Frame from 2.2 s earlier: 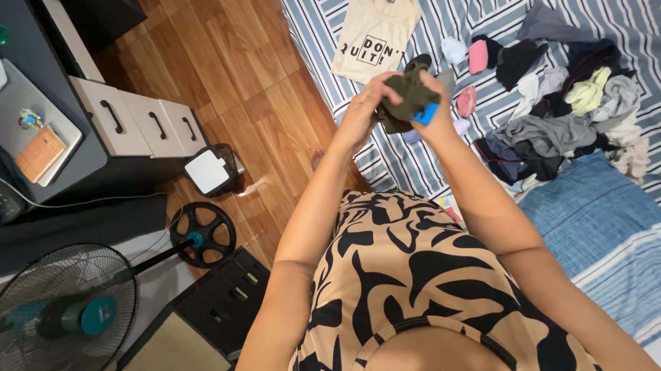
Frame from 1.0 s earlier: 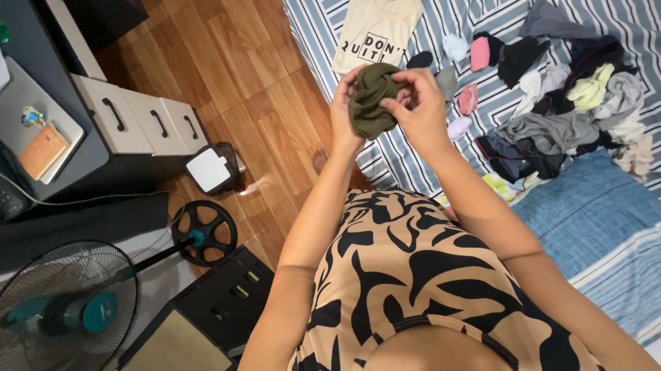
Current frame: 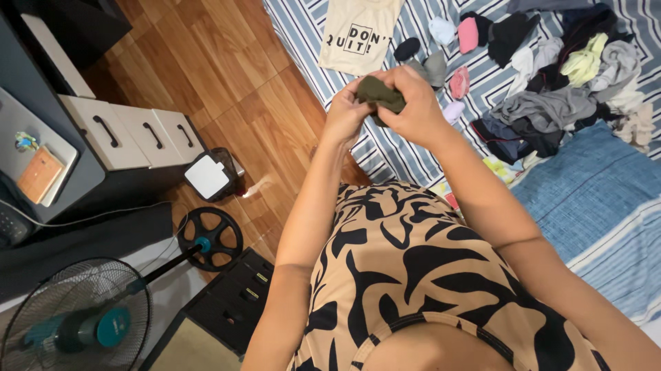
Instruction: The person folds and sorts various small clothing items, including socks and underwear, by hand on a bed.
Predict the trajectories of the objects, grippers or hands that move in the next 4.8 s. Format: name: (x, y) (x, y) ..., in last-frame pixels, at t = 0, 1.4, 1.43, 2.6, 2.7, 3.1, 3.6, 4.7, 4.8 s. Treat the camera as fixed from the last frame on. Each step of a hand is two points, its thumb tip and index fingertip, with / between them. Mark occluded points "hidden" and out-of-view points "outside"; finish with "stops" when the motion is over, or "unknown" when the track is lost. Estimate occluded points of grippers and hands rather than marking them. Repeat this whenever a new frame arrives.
olive green underwear with blue waistband: (380, 97) (445, 69) (445, 68) (452, 49) (453, 45) (439, 45) stops
gray underwear: (543, 108) (543, 108) (543, 108) (543, 108) (543, 108) (549, 104) (567, 77) (401, 121) (396, 124)
left hand: (381, 100)/(380, 74) (407, 107)/(401, 84) (408, 104)/(401, 83) (378, 106)/(376, 96) (379, 105)/(377, 97) (381, 110)/(375, 91) (394, 100)/(394, 101) (371, 111)/(358, 107) (368, 112)/(356, 109)
right hand: (382, 105)/(389, 89) (442, 69)/(456, 61) (444, 73)/(455, 64) (420, 93)/(423, 71) (421, 89)/(424, 69) (510, 123)/(518, 116) (518, 88)/(517, 84) (409, 98)/(413, 97) (421, 93)/(422, 94)

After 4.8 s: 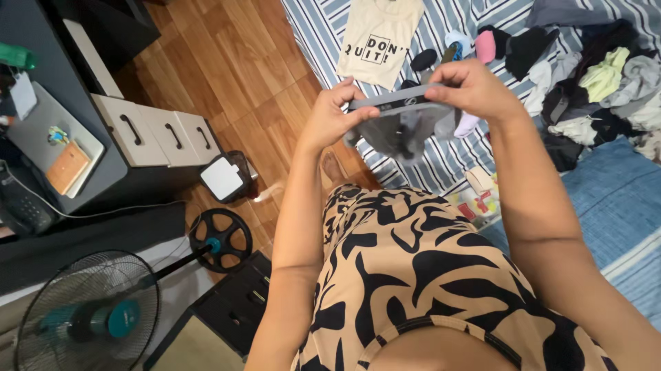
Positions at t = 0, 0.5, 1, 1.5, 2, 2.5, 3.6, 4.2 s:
gray underwear: (401, 123) (422, 111) (408, 109) (367, 76) (328, 93) (405, 126) (393, 98) (393, 85)
left hand: (376, 113)/(365, 111) (404, 107)/(398, 94) (342, 118)/(332, 113) (300, 52)/(257, 32) (366, 82)/(357, 25) (400, 105)/(400, 70) (344, 107)/(341, 83) (340, 99)/(339, 89)
right hand: (429, 95)/(431, 96) (424, 89)/(418, 84) (483, 70)/(495, 60) (442, 117)/(448, 109) (381, 106)/(366, 73) (404, 74)/(402, 65) (457, 70)/(477, 54) (483, 52)/(492, 46)

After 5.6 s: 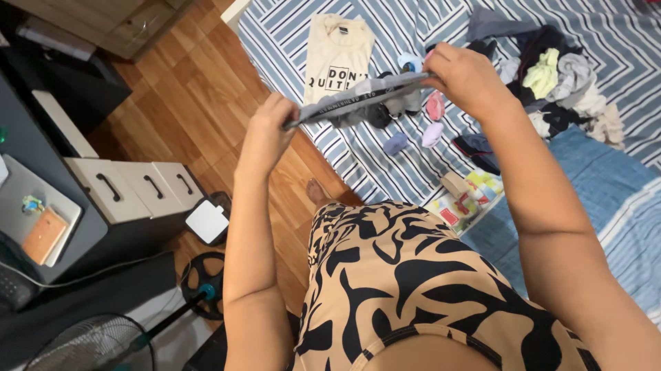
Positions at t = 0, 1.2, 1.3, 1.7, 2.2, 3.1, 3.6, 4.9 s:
gray underwear: (358, 102) (338, 103) (349, 94) (350, 96) (347, 106) (332, 121) (352, 119) (361, 112)
left hand: (296, 121)/(293, 115) (327, 94)/(329, 82) (327, 92)/(331, 82) (350, 107)/(336, 82) (349, 112)/(330, 108) (338, 109)/(317, 87) (350, 120)/(336, 86) (357, 119)/(352, 108)
right hand: (426, 85)/(431, 71) (361, 154)/(343, 151) (361, 136)/(347, 129) (372, 102)/(372, 98) (370, 103)/(372, 94) (353, 123)/(354, 110) (355, 120)/(367, 91) (368, 101)/(364, 83)

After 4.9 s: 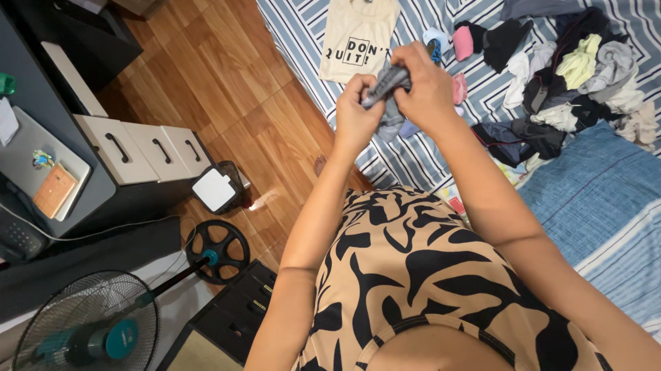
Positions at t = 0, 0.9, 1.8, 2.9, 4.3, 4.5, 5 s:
gray underwear: (387, 93) (348, 81) (405, 56) (425, 42) (419, 55) stops
navy underwear with red-striped black waistband: (500, 141) (500, 141) (500, 141) (500, 141) (504, 124) (513, 133) (440, 46)
left hand: (382, 100)/(378, 87) (331, 82)/(328, 62) (374, 86)/(377, 62) (365, 106)/(366, 90) (378, 118)/(381, 110) (364, 127)/(367, 118) (408, 94)/(408, 64)
right hand: (397, 82)/(396, 62) (373, 108)/(370, 91) (420, 59)/(435, 56) (410, 77)/(405, 64) (460, 132)/(459, 131) (470, 121)/(474, 111) (465, 47)/(479, 30)

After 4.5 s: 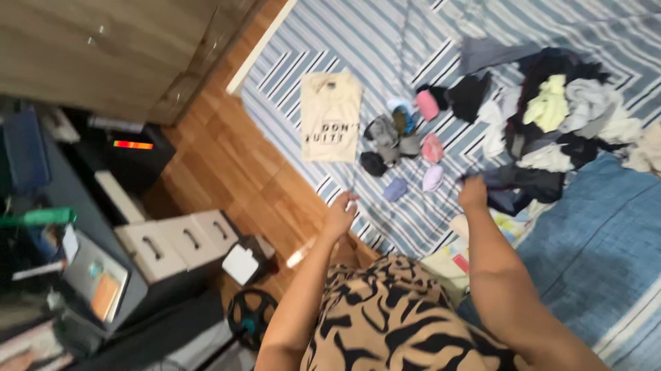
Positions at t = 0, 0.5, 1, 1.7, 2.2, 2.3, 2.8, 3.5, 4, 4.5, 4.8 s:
navy underwear with red-striped black waistband: (499, 189) (383, 154) (364, 163) (323, 204) (310, 205) (307, 212) (315, 198) (309, 214) (287, 211) (290, 194) (278, 188)
left hand: (355, 205)/(357, 196) (374, 188)/(366, 164) (363, 194)/(356, 172) (284, 195)/(279, 192) (274, 197)/(264, 200) (272, 197)/(257, 203) (281, 212)/(262, 215) (266, 220)/(262, 216) (265, 218)/(253, 211) (273, 225)/(260, 221) (268, 214)/(265, 201)
right hand: (459, 177)/(459, 166) (413, 140)/(421, 124) (395, 124)/(366, 125) (395, 149)/(394, 155) (382, 198)/(373, 178) (377, 205)/(370, 184) (387, 131)/(395, 124) (382, 150)/(378, 148) (350, 163)/(352, 156) (360, 133)/(353, 133) (358, 129)/(336, 122)

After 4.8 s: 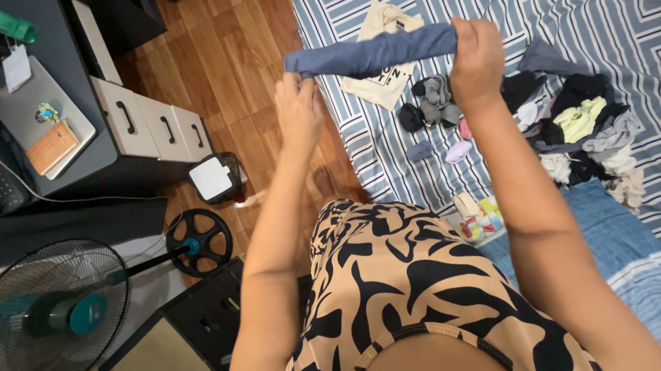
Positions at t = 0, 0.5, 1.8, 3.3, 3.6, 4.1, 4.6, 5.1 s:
navy underwear with red-striped black waistband: (372, 54) (392, 96) (413, 92) (383, 109) (405, 95) (407, 117) (408, 104) (420, 100)
left hand: (310, 99)/(314, 83) (373, 75)/(387, 75) (395, 94)/(395, 91) (383, 103)/(374, 91) (390, 113)/(393, 90) (396, 105)/(381, 70) (399, 96)/(401, 86) (421, 124)/(416, 96)
right hand: (463, 40)/(454, 18) (383, 146)/(380, 141) (409, 98)/(420, 85) (393, 110)/(403, 90) (406, 90)/(419, 67) (405, 105)/(403, 91) (410, 95)/(406, 81) (431, 89)/(423, 76)

